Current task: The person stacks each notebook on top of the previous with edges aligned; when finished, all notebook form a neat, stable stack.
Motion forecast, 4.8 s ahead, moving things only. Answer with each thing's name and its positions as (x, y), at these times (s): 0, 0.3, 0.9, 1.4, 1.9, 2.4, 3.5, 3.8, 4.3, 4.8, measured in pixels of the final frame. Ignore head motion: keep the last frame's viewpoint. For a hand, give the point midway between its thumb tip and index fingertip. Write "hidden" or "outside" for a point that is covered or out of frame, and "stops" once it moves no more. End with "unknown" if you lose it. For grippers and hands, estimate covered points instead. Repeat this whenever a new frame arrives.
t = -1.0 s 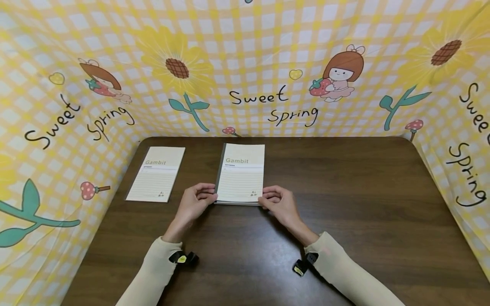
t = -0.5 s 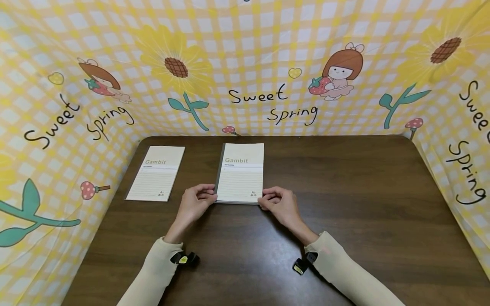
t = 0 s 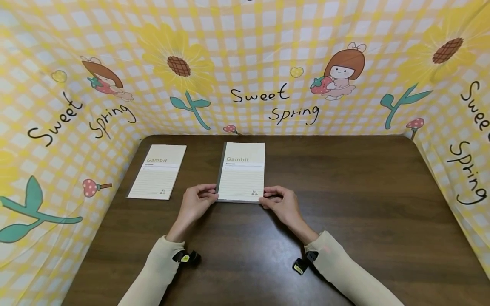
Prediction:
cream Gambit notebook with dark spine: (158, 171) (158, 171) (158, 171) (158, 171) (158, 171) (158, 171) (171, 185) (176, 192) (179, 195) (178, 197)
left hand: (210, 190) (210, 190) (210, 190) (202, 189) (159, 189) (152, 195) (170, 220) (178, 231) (171, 224) (146, 218)
right hand: (253, 194) (253, 194) (253, 192) (246, 184) (205, 200) (174, 208) (178, 226) (187, 232) (190, 227) (195, 213)

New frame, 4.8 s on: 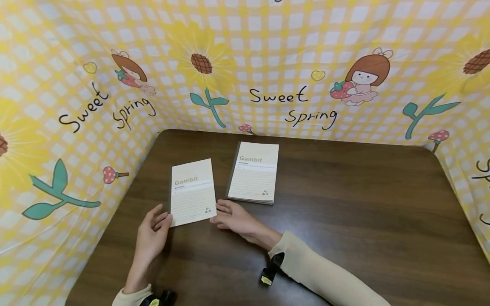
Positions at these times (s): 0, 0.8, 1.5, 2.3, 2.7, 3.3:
cream Gambit notebook with dark spine: (192, 191) (193, 202) (217, 179) (255, 169) stops
left hand: (160, 209) (162, 217) (185, 193) (224, 177) stops
right hand: (207, 208) (209, 212) (231, 194) (263, 185) stops

